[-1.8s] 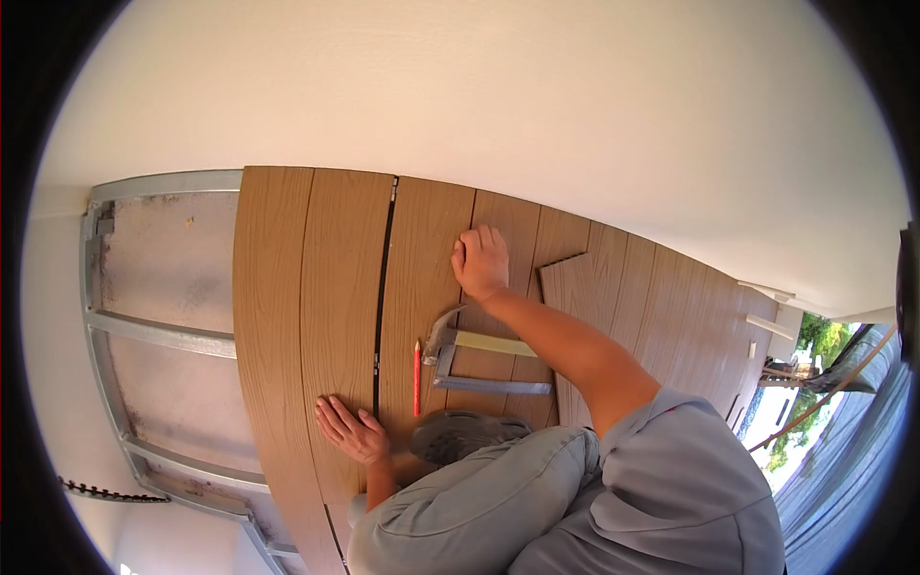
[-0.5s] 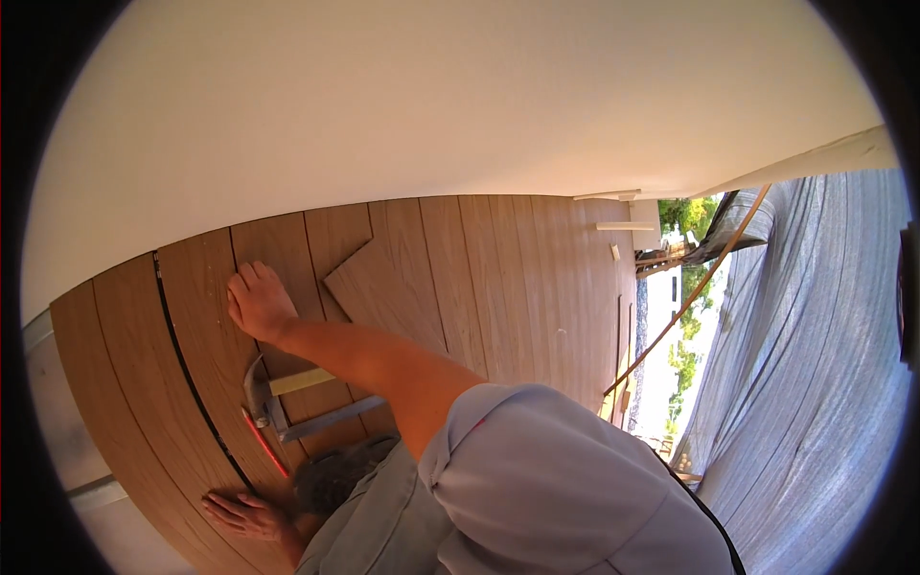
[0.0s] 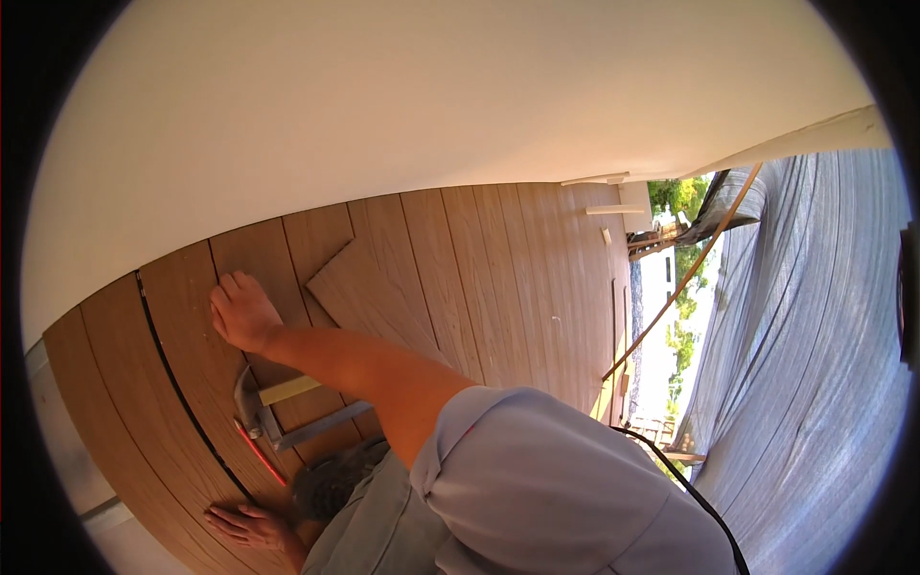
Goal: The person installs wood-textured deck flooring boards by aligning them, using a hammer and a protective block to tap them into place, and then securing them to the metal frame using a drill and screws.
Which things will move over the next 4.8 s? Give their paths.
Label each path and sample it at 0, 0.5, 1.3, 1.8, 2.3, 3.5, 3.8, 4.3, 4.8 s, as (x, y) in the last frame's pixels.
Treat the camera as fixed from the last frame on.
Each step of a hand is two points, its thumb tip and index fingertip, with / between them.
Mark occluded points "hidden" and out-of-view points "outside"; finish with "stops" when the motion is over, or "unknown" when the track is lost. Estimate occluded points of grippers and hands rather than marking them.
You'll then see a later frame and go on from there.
left hand: (237, 506)/(209, 507) (236, 506)/(208, 507) (241, 498)/(213, 500) (239, 484)/(209, 491) (232, 474)/(202, 479) (234, 478)/(202, 485) (234, 476)/(204, 483) (240, 488)/(214, 488) outside
right hand: (218, 310)/(220, 302) (218, 310)/(219, 300) (226, 289)/(228, 285) (221, 269)/(226, 262) (220, 252)/(226, 248) (228, 230)/(234, 226) (218, 247)/(227, 239) (220, 261)/(226, 251) (250, 297)/(251, 283)

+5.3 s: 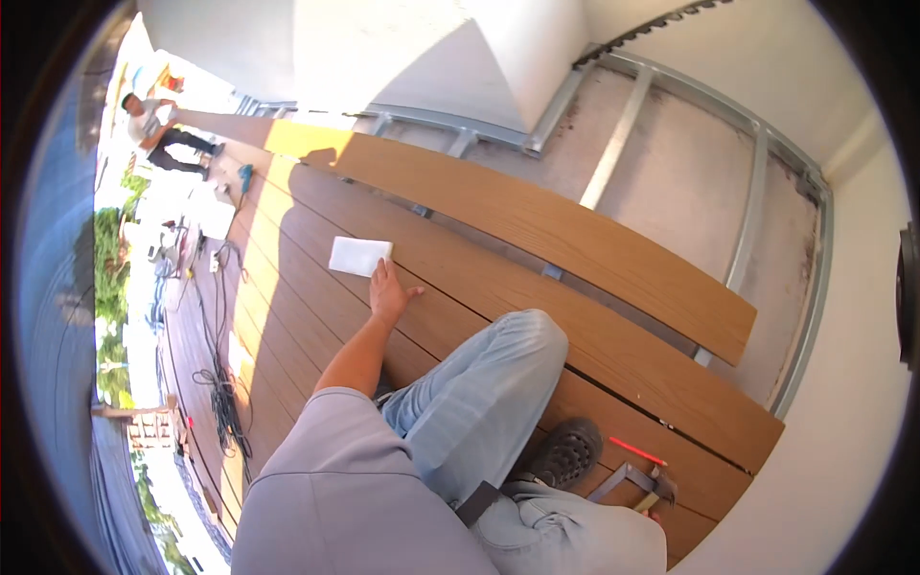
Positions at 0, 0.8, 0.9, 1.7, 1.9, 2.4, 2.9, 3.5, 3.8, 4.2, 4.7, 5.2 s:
claw hammer with pale wooden handle: (651, 497) (651, 497) (651, 497) (651, 497) (651, 497) (651, 497) (651, 497) (651, 497) (651, 497) (642, 504) (755, 373) (747, 301)
white rectangular tapping block: (359, 257) (394, 291) (394, 290) (431, 333) (419, 330) (413, 330) (423, 336) (438, 309) (658, 292) (696, 336) stops
left hand: (420, 292)/(385, 263) (404, 326)/(401, 273) (393, 321)/(391, 268) (444, 349)/(425, 305) (434, 350)/(416, 305) (424, 357)/(407, 309) (440, 359)/(424, 310) (439, 336)/(430, 280) (648, 321)/(670, 267) (702, 357)/(713, 320) (687, 384)/(697, 350) (682, 385)/(692, 352)
right hand: (645, 506)/(653, 509) (622, 508)/(636, 510) (627, 508)/(636, 509) (690, 496)/(687, 498) (684, 496)/(682, 499) (680, 493)/(677, 496) (688, 491)/(688, 493) (679, 499)/(677, 501) (674, 502)/(673, 506) (617, 510)/(636, 513) (745, 383)/(753, 383) (748, 308)/(746, 299)

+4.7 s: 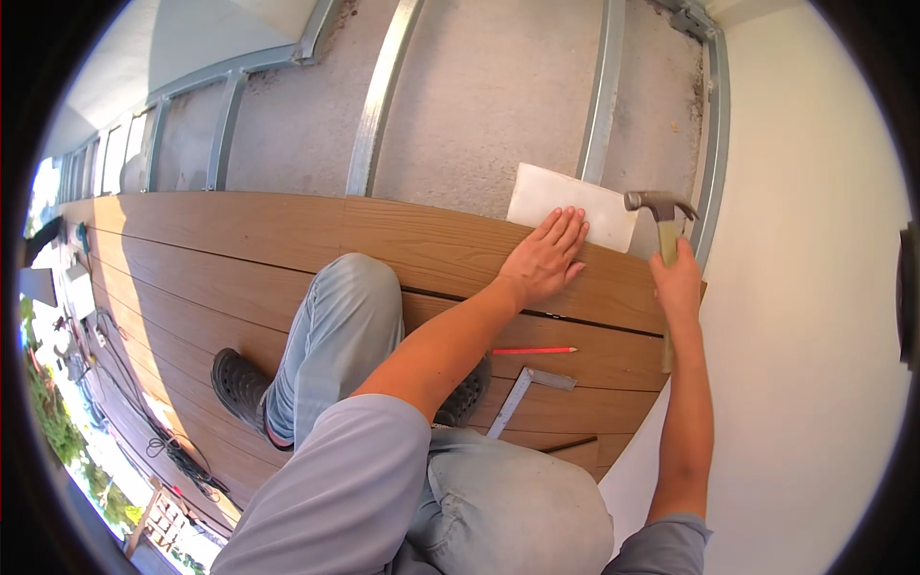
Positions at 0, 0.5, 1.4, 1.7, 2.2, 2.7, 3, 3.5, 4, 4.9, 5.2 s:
claw hammer with pale wooden handle: (667, 244) (644, 158) (651, 127) (644, 158) (640, 139) (631, 135) (625, 133) (594, 164) (584, 183) (584, 188) (467, 281)
white rectangular tapping block: (574, 208) (567, 207) (567, 208) (561, 207) (560, 206) (562, 207) (552, 204) (566, 208) (566, 206) (579, 210) (516, 284)
left hand: (581, 262)/(585, 221) (576, 264)/(579, 224) (577, 264)/(580, 224) (571, 264)/(575, 225) (571, 262)/(577, 224) (573, 264)/(579, 225) (564, 262)/(568, 223) (581, 271)/(580, 234) (362, 178)/(375, 157) (359, 244)/(334, 182) (365, 253)/(342, 188)
right hand: (657, 251)/(667, 249) (643, 162)/(638, 151) (656, 129)/(653, 126) (644, 151)/(645, 151) (655, 132)/(654, 131) (672, 119)/(667, 113) (651, 139)/(645, 126) (605, 184)/(611, 171) (588, 191)/(601, 181) (608, 208)/(620, 191) (549, 283)/(563, 269)

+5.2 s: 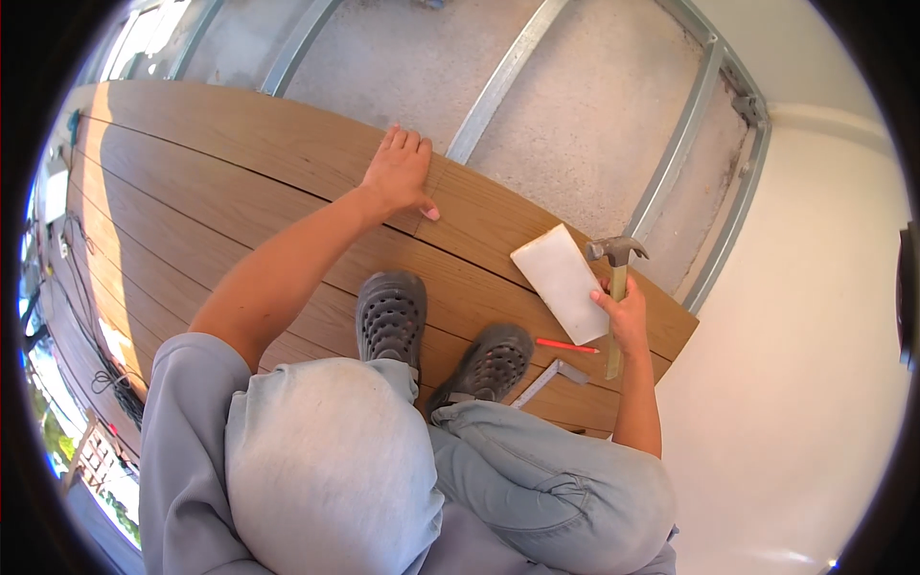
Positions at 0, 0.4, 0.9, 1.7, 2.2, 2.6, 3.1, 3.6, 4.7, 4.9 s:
claw hammer with pale wooden handle: (618, 283) (593, 263) (554, 273) (551, 279) (539, 291) (541, 290) (542, 299) (550, 291) (610, 326) (606, 320)
white rectangular tapping block: (563, 283) (543, 272) (542, 267) (546, 270) (545, 266) (546, 265) (544, 270) (553, 260) (616, 307) (612, 290)
left hand: (430, 215)/(423, 143) (421, 218)/(427, 135) (419, 221)/(419, 140) (421, 231)/(403, 229) (390, 227)/(367, 218) (471, 256)/(482, 244) (504, 235)/(512, 215) (496, 242)/(504, 228) (515, 259)/(528, 247) (501, 251)/(515, 237)
right hand: (597, 290)/(607, 281) (574, 276)/(585, 261) (540, 281)/(556, 260) (539, 287)/(558, 273) (532, 297)/(552, 284) (533, 298)/(553, 285) (534, 306)/(554, 293) (547, 300)/(559, 283) (594, 329)/(612, 325) (594, 321)/(611, 315)

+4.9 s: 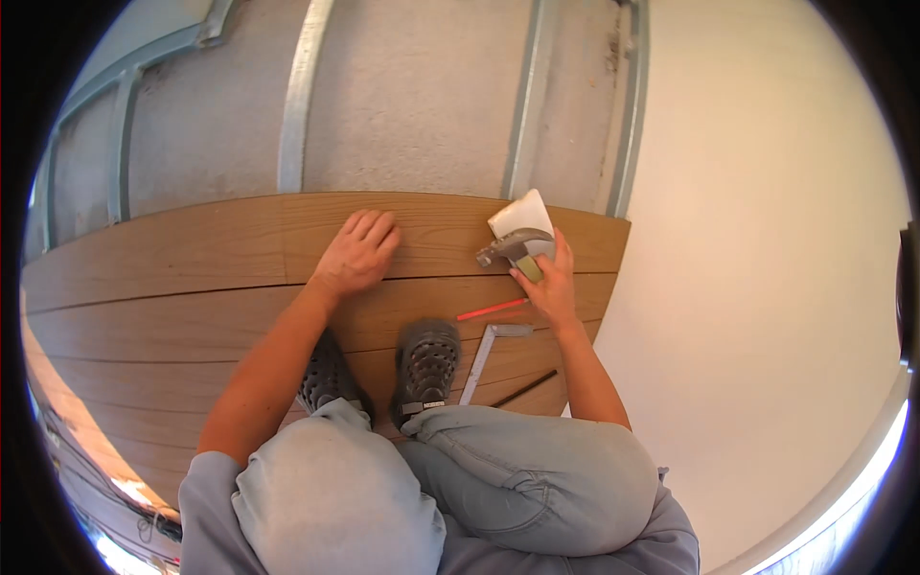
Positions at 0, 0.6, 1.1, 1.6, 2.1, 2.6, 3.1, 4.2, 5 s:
claw hammer with pale wooden handle: (529, 267) (564, 303) (539, 282) (388, 267) (454, 274) (410, 291) (388, 302) (514, 196) (425, 137)
white rectangular tapping block: (525, 233) (567, 300) (540, 254) (371, 233) (370, 273) (349, 274) (351, 274) (296, 217) (258, 196)
left hand: (386, 249)/(394, 229) (390, 251)/(406, 226) (385, 304)/(395, 288) (320, 247)/(318, 215) (309, 278)/(311, 261) (308, 286)/(314, 266) (308, 280)/(316, 264) (242, 242)/(242, 220) (254, 235)/(216, 189)
right hand: (516, 273)/(532, 259) (550, 297)/(564, 304) (525, 285)/(542, 276) (397, 262)/(397, 257) (435, 303)/(452, 278) (409, 323)/(413, 282) (396, 331)/(408, 307) (484, 192)/(497, 197) (436, 143)/(431, 126)

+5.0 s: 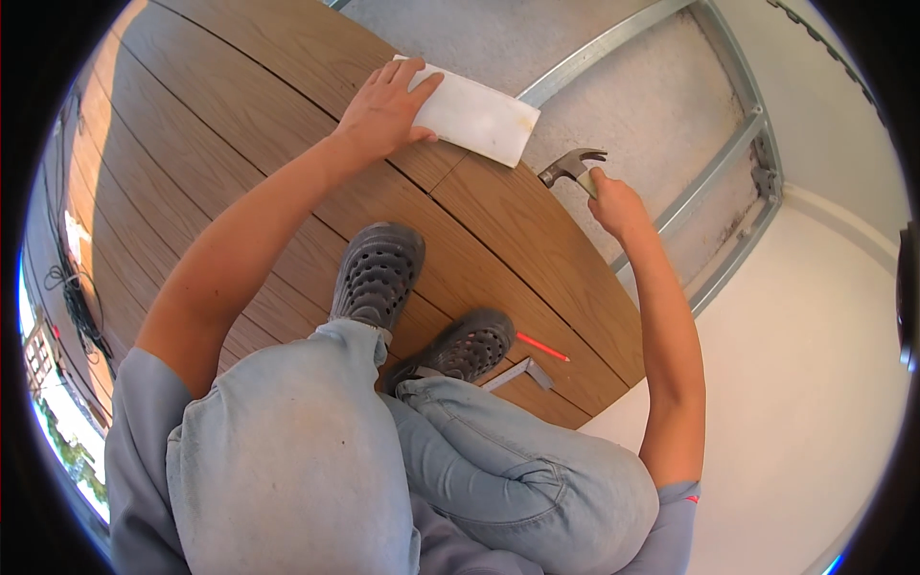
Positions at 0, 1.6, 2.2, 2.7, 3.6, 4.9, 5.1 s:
claw hammer with pale wooden handle: (591, 184) (657, 263) (634, 199) (615, 221) (543, 397) (551, 401) (551, 401)
white rectangular tapping block: (463, 112) (426, 125) (422, 126) (417, 120) (410, 117) (406, 107) (410, 115)
left hand: (426, 135)/(439, 74) (454, 154)/(477, 124) (458, 165)/(487, 129) (450, 157)/(480, 124) (428, 136)/(463, 108) (416, 115)/(444, 83) (382, 152)/(435, 89)
right hand: (595, 195)/(600, 181) (645, 267)/(651, 256) (629, 211)/(628, 202) (614, 219)/(607, 209) (549, 380)/(539, 396) (527, 353)/(540, 338) (542, 348)/(549, 337)

